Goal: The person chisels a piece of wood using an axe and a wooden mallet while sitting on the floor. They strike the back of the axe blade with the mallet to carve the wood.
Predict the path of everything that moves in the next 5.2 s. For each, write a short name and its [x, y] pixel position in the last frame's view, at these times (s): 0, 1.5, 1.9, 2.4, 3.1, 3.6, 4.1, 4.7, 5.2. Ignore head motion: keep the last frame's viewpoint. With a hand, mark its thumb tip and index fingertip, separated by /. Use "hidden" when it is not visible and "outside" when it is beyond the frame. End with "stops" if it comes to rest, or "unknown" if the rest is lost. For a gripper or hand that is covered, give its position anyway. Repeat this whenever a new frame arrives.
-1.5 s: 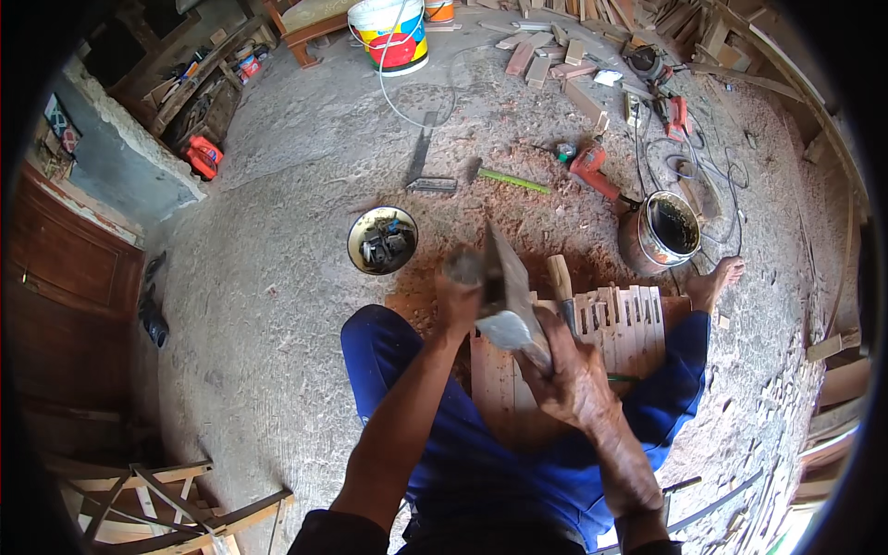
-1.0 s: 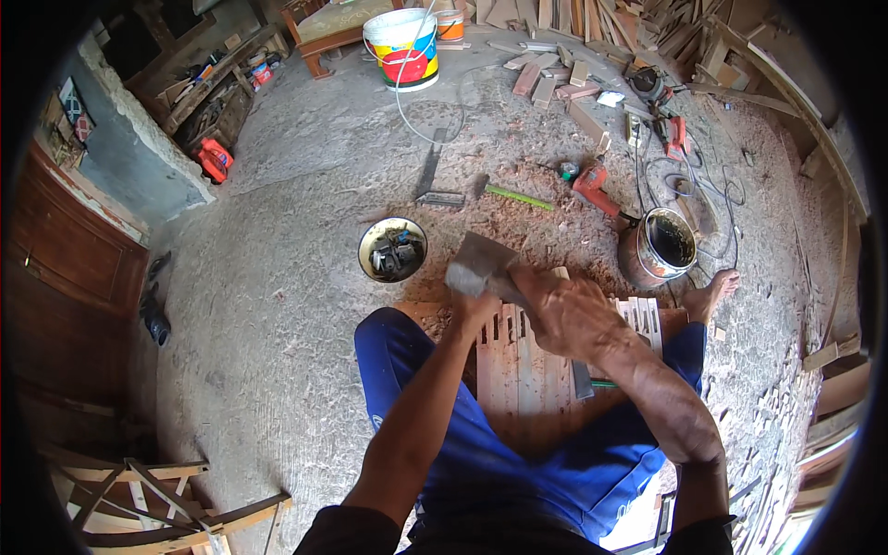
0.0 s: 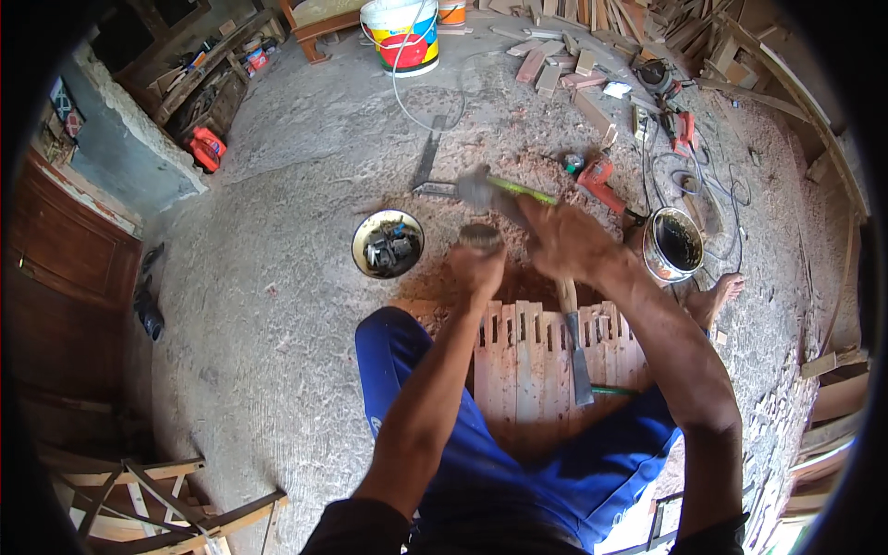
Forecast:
axe with wooden handle: [502, 205] [506, 229] [568, 328] [559, 355] [558, 370] [540, 374] [561, 322] [552, 329] [541, 297]
narrow chisel with thick wooden handle: [480, 264] [466, 269] [461, 264] [468, 216] [452, 259] [486, 351] [483, 263] [472, 271] [477, 275]
left hand: [501, 235]/[495, 230] [483, 232]/[482, 243] [487, 236]/[481, 238] [494, 218]/[482, 223] [480, 241]/[477, 257] [504, 325]/[493, 330] [491, 233]/[486, 245] [475, 236]/[471, 242] [491, 230]/[485, 240]
right hand: [538, 240]/[524, 216] [535, 275]/[533, 240] [556, 365]/[566, 337] [547, 396]/[552, 368] [545, 404]/[554, 379] [533, 407]/[547, 362] [563, 366]/[576, 311] [539, 355]/[557, 309] [551, 339]/[553, 291]

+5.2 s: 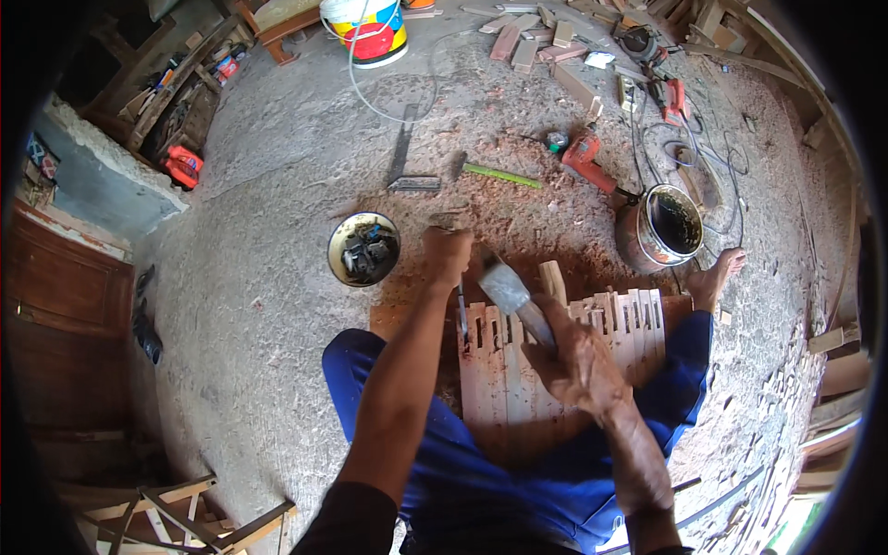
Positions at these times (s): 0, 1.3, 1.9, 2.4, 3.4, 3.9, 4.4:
axe with wooden handle: [522, 305] [720, 397] [687, 447] [702, 393] [706, 416] stops
narrow chisel with thick wooden handle: [458, 277] [722, 339] [701, 424] [720, 377] [716, 395] stops
wide chisel with pale wooden handle: [556, 294] [556, 294] [556, 294] [551, 328] hidden hidden hidden
left hand: [475, 225]/[468, 236] [460, 417]/[486, 381] [546, 368]/[564, 363] [533, 332]/[545, 331] [491, 230]/[475, 212] [651, 358]/[656, 330] [542, 349]/[542, 318]
right hand: [537, 348]/[538, 296] [681, 415]/[700, 389] [669, 451]/[679, 451] [685, 395]/[688, 394] [615, 503]/[636, 491] [621, 498]/[639, 488] [642, 490]/[661, 484]

